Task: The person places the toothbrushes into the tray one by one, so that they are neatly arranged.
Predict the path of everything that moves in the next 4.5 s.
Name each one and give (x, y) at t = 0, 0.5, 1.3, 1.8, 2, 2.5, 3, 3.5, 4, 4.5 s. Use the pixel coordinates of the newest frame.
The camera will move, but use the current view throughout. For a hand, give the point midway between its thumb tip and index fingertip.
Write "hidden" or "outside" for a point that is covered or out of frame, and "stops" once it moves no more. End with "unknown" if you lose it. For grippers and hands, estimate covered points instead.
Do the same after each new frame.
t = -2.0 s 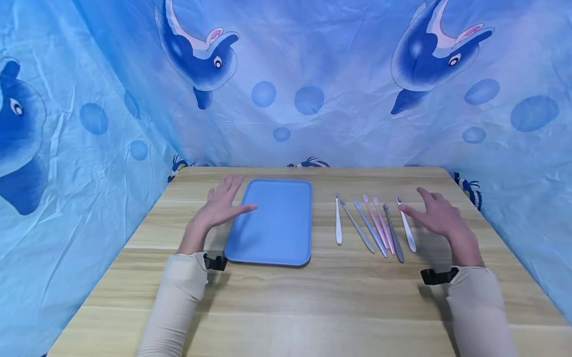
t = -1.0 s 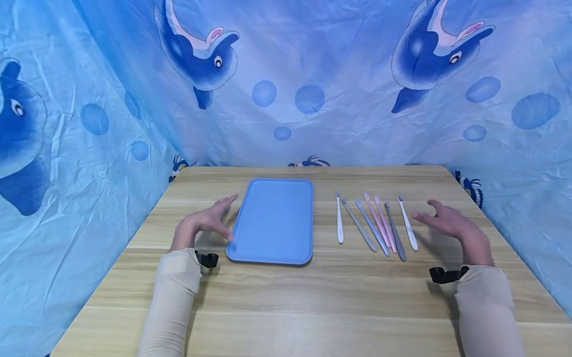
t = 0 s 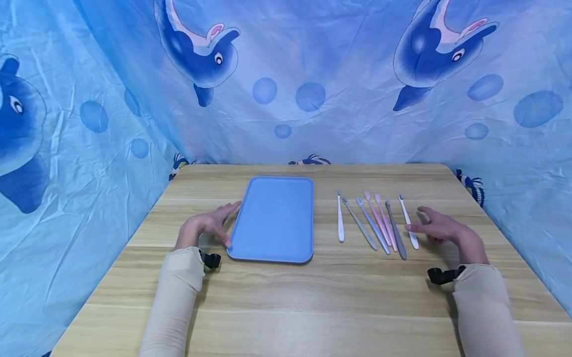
white toothbrush: (408, 223) (408, 223) (408, 223) (415, 223) (415, 223) (411, 223) (410, 222) (412, 219) (412, 214) (411, 211)
right hand: (411, 219) (409, 221) (405, 223) (405, 222) (405, 220) (404, 220) (403, 219) (407, 217) (406, 211) (405, 207)

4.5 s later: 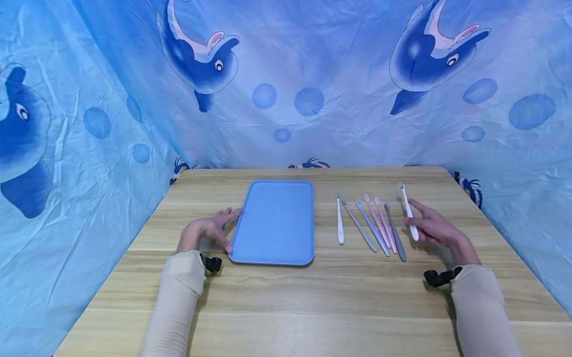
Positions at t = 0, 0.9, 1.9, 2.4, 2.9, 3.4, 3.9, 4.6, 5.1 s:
white toothbrush: (409, 212) (409, 212) (404, 206) (399, 202) (382, 199) (364, 197) (348, 195) (326, 195) (305, 196)
right hand: (404, 209) (402, 207) (399, 201) (394, 197) (376, 194) (358, 191) (342, 190) (319, 189) (299, 192)

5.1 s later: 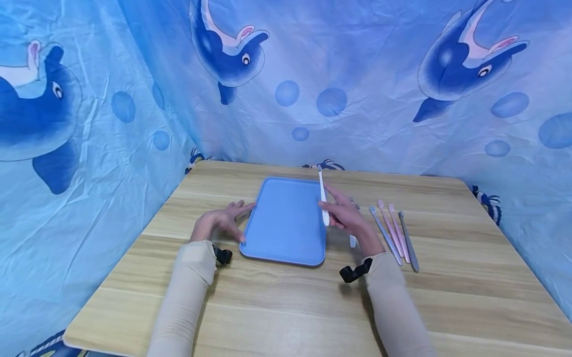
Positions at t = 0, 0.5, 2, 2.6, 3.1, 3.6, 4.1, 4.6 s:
white toothbrush: (323, 197) (303, 201) (267, 202) (262, 208) (259, 210) (258, 214) stops
right hand: (316, 193) (296, 196) (258, 198) (253, 203) (250, 207) (246, 214) (251, 216) (251, 215)

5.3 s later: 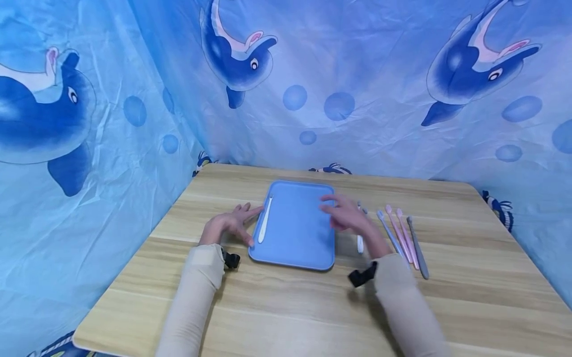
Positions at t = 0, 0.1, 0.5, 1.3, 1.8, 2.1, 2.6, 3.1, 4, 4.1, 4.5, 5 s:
right hand: (316, 204) (344, 200) (408, 206) (419, 227) (419, 233) (419, 233) (419, 234) (419, 233) (420, 234) (420, 234) (419, 234) (411, 231)

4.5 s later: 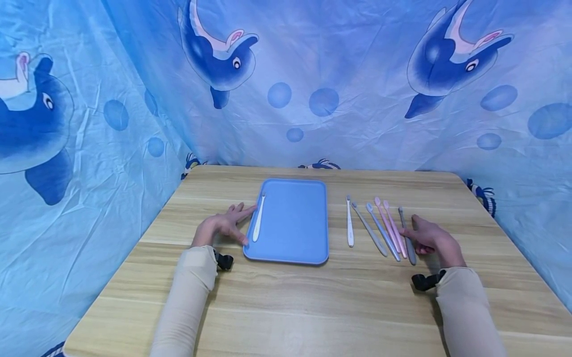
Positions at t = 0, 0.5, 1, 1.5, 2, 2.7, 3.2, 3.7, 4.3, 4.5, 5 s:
dark gray toothbrush: (408, 237) (406, 236) (405, 235) (407, 237) (408, 240) (411, 242) (410, 240) (407, 233) (382, 218) (371, 215) (353, 210)
right hand: (406, 225) (399, 223) (398, 222) (400, 227) (404, 235) (405, 238) (405, 236) (400, 228) (375, 210) (365, 208) (347, 204)

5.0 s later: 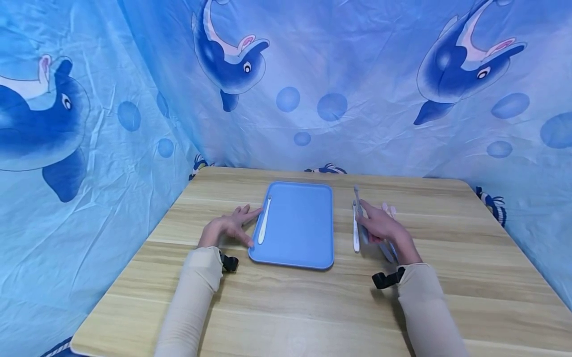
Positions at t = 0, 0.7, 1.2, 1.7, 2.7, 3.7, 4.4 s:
dark gray toothbrush: (360, 215) (333, 211) (319, 210) (304, 211) (287, 219) (279, 225) (279, 226)
right hand: (354, 208) (325, 201) (312, 202) (297, 204) (280, 212) (273, 216) (272, 218)

